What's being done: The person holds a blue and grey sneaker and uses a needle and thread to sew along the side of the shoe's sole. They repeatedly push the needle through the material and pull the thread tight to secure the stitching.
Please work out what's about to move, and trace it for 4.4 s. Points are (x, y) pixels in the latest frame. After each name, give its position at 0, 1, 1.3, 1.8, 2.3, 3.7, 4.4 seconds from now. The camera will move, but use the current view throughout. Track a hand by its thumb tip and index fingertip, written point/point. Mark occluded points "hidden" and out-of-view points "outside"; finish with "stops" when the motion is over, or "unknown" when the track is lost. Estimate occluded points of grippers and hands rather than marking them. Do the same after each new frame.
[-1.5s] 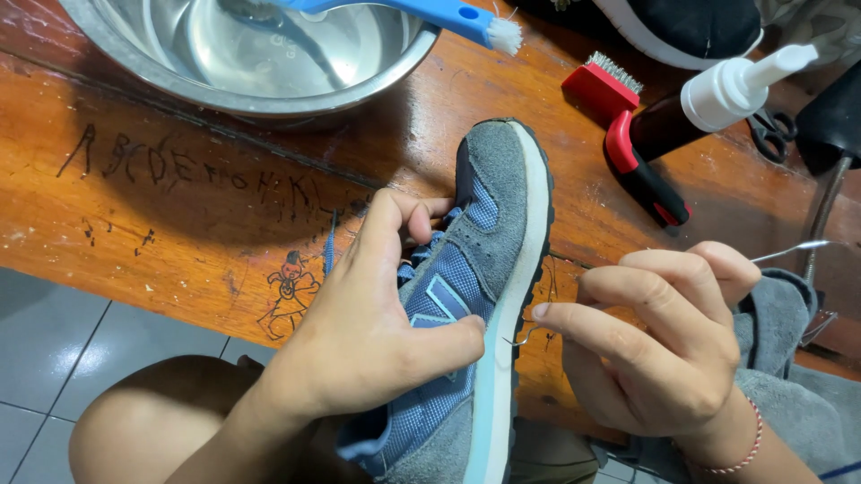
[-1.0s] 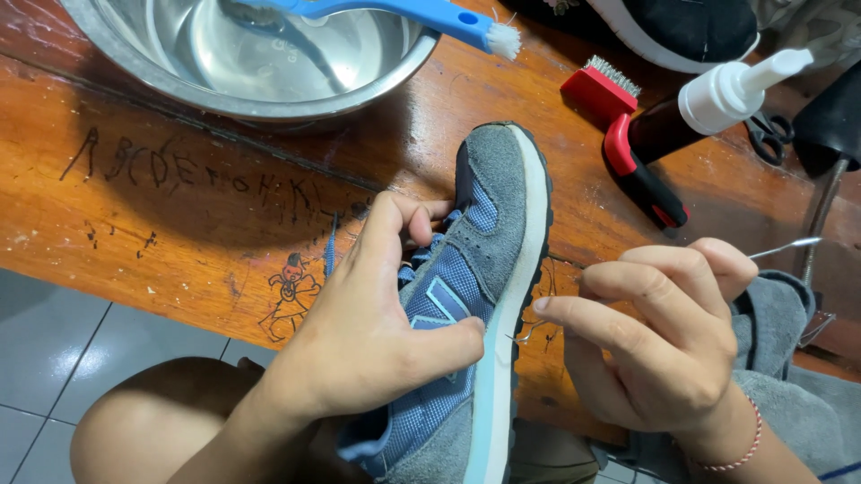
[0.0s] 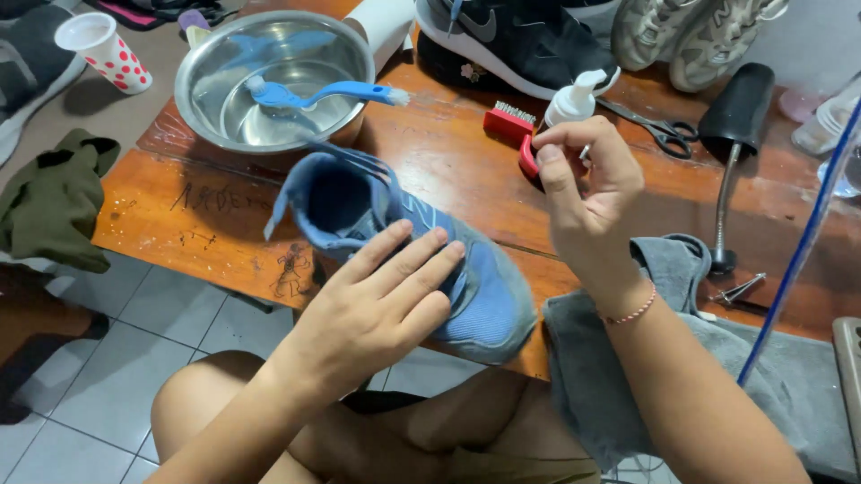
blue and grey sneaker: (410, 255) (423, 262) (418, 269) (420, 270) (421, 272) (412, 262) (412, 266)
metal hooked needle tool: (581, 155) hidden hidden (499, 172) (514, 166) (528, 165) (531, 164)
left hand: (445, 292)/(428, 309) (451, 219)/(413, 198) (444, 211)/(433, 191) (450, 224)/(442, 208) (442, 210)/(421, 208) (374, 174)/(379, 190) (402, 173)/(400, 175)
right hand: (552, 146)/(541, 151) (517, 185)/(488, 164) (453, 236)/(437, 194) (463, 194)/(474, 182) (475, 182)/(477, 146) (470, 174)/(481, 150) (480, 169)/(484, 154)

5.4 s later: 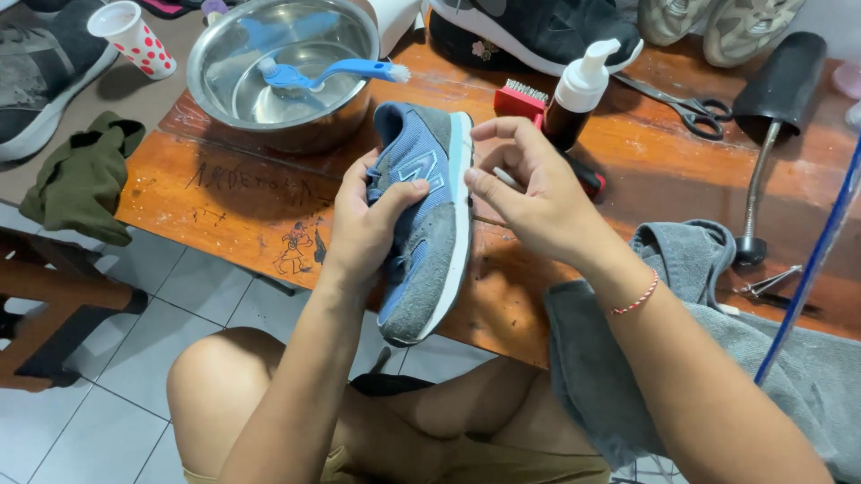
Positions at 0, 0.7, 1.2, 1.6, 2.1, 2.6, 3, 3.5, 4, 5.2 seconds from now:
blue and grey sneaker: (424, 215) (394, 219) (366, 231) (371, 230) (375, 237) (371, 245) stops
metal hooked needle tool: (506, 179) (477, 173) (482, 187) (470, 195) (466, 214) (457, 227) (458, 229) (455, 227) (452, 238) (449, 234)
left hand: (420, 182)/(401, 151) (408, 214)/(394, 173) (370, 224)/(382, 189) (374, 228)/(380, 205) (375, 225)/(389, 185) (373, 227)/(387, 190) stops
right hand: (469, 176)/(472, 140) (464, 183)/(463, 183) (449, 213)/(441, 221) (453, 210)/(426, 236) (412, 273)/(420, 255) (416, 277)/(413, 275) (418, 278)/(412, 275) (416, 276)/(414, 275) (413, 283)/(401, 283) (403, 279)/(399, 281)

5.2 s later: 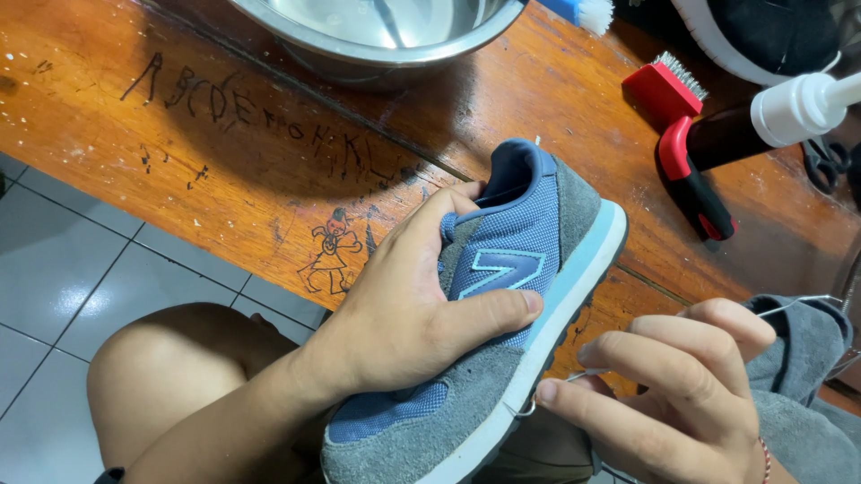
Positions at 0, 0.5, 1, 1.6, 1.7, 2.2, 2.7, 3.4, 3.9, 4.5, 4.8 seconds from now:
metal hooked needle tool: (659, 350) (659, 350) (652, 345) (663, 344) (663, 342) (656, 342) (665, 348) (680, 359) (688, 355) (667, 350) (678, 346)
right hand: (556, 389)/(545, 387) (567, 389)/(541, 388) (566, 391)/(537, 384) (580, 386)/(549, 384) (582, 391)/(547, 382) (573, 392)/(541, 384) (574, 384)/(541, 386) (562, 380)/(547, 386) (612, 389)/(554, 383) (579, 390)/(539, 389) (583, 385)/(548, 380)

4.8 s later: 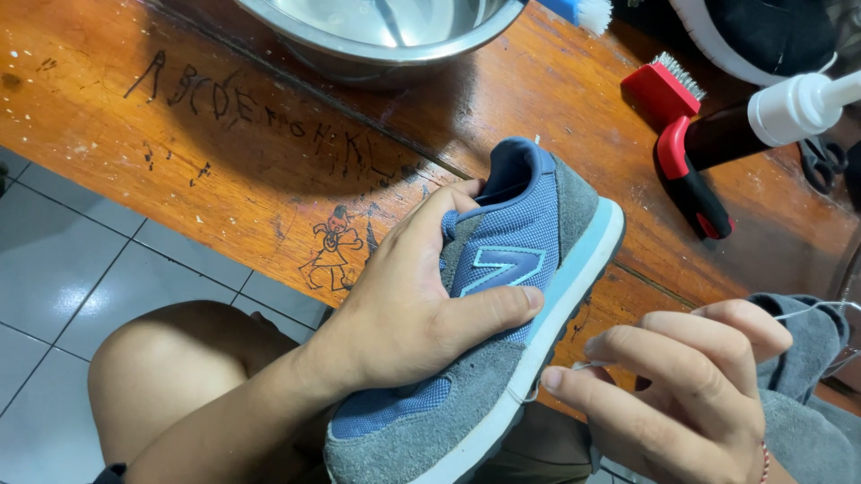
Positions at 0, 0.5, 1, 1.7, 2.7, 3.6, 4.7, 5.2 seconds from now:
right hand: (582, 380)/(547, 376) (565, 384)/(543, 381) (580, 387)/(543, 384) (589, 381)/(544, 379) (567, 394)/(549, 386) (608, 376)/(547, 371) (574, 395)/(549, 388) (592, 400)/(536, 386)

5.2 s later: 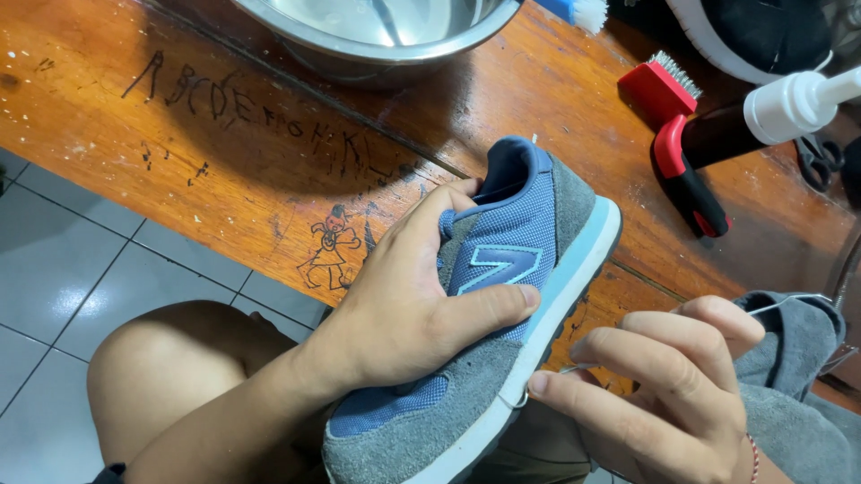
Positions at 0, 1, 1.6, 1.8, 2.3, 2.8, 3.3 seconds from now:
blue and grey sneaker: (487, 305) (487, 304) (487, 304) (487, 305) (483, 309) (479, 276) (520, 317)
metal hooked needle tool: (657, 343) (648, 341) (645, 350) (658, 346) (652, 370) (718, 342) (748, 297)
left hand: (527, 294)/(501, 213) (527, 295)/(499, 214) (526, 292)/(500, 204) (527, 292)/(500, 205) (530, 291)/(501, 202) (512, 261)/(455, 165) (533, 352)/(471, 277)
right hand: (587, 394)/(532, 381) (601, 397)/(535, 383) (607, 403)/(529, 400) (580, 393)/(534, 386) (565, 402)/(531, 408) (644, 370)/(586, 370) (684, 313)/(620, 321)

